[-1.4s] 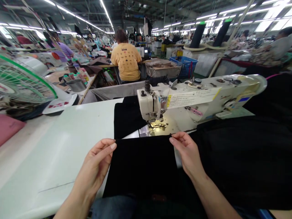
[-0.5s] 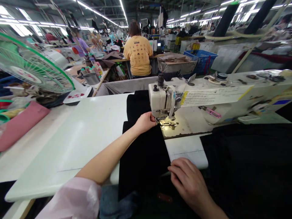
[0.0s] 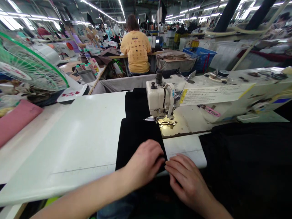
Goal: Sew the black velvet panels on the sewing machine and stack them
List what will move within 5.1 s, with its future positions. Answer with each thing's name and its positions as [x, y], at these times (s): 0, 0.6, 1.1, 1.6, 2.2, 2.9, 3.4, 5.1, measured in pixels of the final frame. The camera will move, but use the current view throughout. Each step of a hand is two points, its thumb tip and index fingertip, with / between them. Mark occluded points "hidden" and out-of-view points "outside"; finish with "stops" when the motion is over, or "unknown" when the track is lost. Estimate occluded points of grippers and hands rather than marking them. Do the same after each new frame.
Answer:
black velvet panel: [138, 141] [136, 118] [135, 111] [130, 100] stops
black velvet panel: hidden hidden [245, 151] [240, 170] [214, 178] [168, 178] [146, 177] [152, 162]
left hand: [162, 156]/[163, 154] [156, 139]/[161, 138] [149, 126]/[153, 122] [162, 139]/[166, 122] [188, 124]/[181, 133] unknown
right hand: [174, 173]/[163, 168] [170, 142]/[165, 139] [240, 152]/[245, 155] [265, 156]/[265, 159] [240, 203]/[271, 152] unknown

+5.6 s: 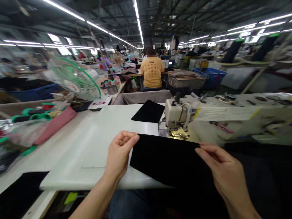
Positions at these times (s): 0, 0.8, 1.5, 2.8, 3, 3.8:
black velvet panel: [171, 161] [143, 153] [156, 160] [155, 134] [153, 126] [153, 124]
black velvet panel: [238, 178] [238, 178] [238, 178] [238, 178] [238, 178] [223, 162]
left hand: [140, 137]/[135, 139] [138, 122]/[130, 115] [167, 133]/[166, 131] [170, 154]/[173, 153] [169, 143]/[172, 144] [186, 160]/[190, 153]
right hand: [197, 150]/[199, 149] [181, 159]/[185, 161] [186, 180]/[180, 181] [179, 155]/[172, 151] [177, 147]/[172, 143] [210, 179]/[200, 177]

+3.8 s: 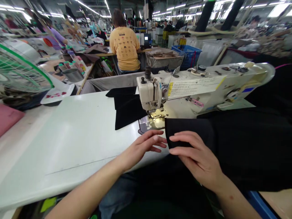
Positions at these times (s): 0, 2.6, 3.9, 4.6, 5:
black velvet panel: [192, 134] [154, 159] [149, 154] [143, 154] [143, 156]
left hand: [160, 140]/[165, 133] [126, 155]/[129, 158] [115, 131]/[115, 132] [114, 132]/[106, 133] [117, 135]/[108, 136]
right hand: [180, 152]/[171, 153] [181, 148]/[182, 155] [175, 132]/[177, 128] [173, 128]/[174, 126] [172, 126]/[173, 127]

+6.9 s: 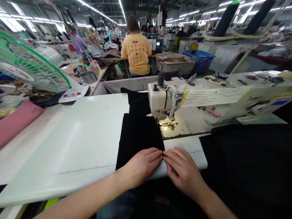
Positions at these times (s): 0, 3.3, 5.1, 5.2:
black velvet panel: [139, 137] [130, 109] stops
black velvet panel: [242, 158] [152, 175] [154, 161] [155, 161]
right hand: [170, 163]/[159, 158] [201, 202]/outside [185, 144]/[185, 139] [184, 144]/[186, 139]

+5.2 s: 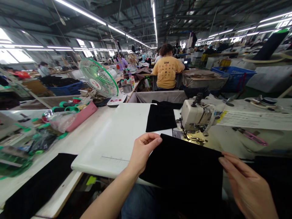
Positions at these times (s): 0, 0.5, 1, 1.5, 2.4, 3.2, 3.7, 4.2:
black velvet panel: [185, 168] [188, 171] [192, 171] [174, 169] [174, 151] [170, 122] [170, 120] [167, 124]
black velvet panel: hidden hidden outside outside outside outside outside [275, 199]
left hand: [163, 139]/[161, 139] [164, 139]/[159, 140] [163, 140]/[154, 139] [178, 134]/[176, 132] [189, 156]/[190, 156] [183, 140]/[187, 142] [180, 137]/[182, 134] [253, 163]/[254, 161]
right hand: [219, 159]/[220, 156] [224, 161]/[226, 158] [221, 154]/[220, 155] [203, 187]/[202, 192] [206, 189]/[196, 182] [288, 183]/outside outside [283, 175]/[250, 152]

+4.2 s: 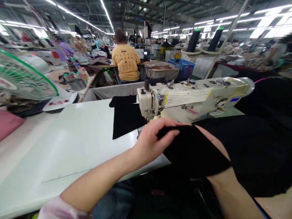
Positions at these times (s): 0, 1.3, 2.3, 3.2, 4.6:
black velvet panel: [194, 151] hidden [145, 159] [143, 160] [135, 156]

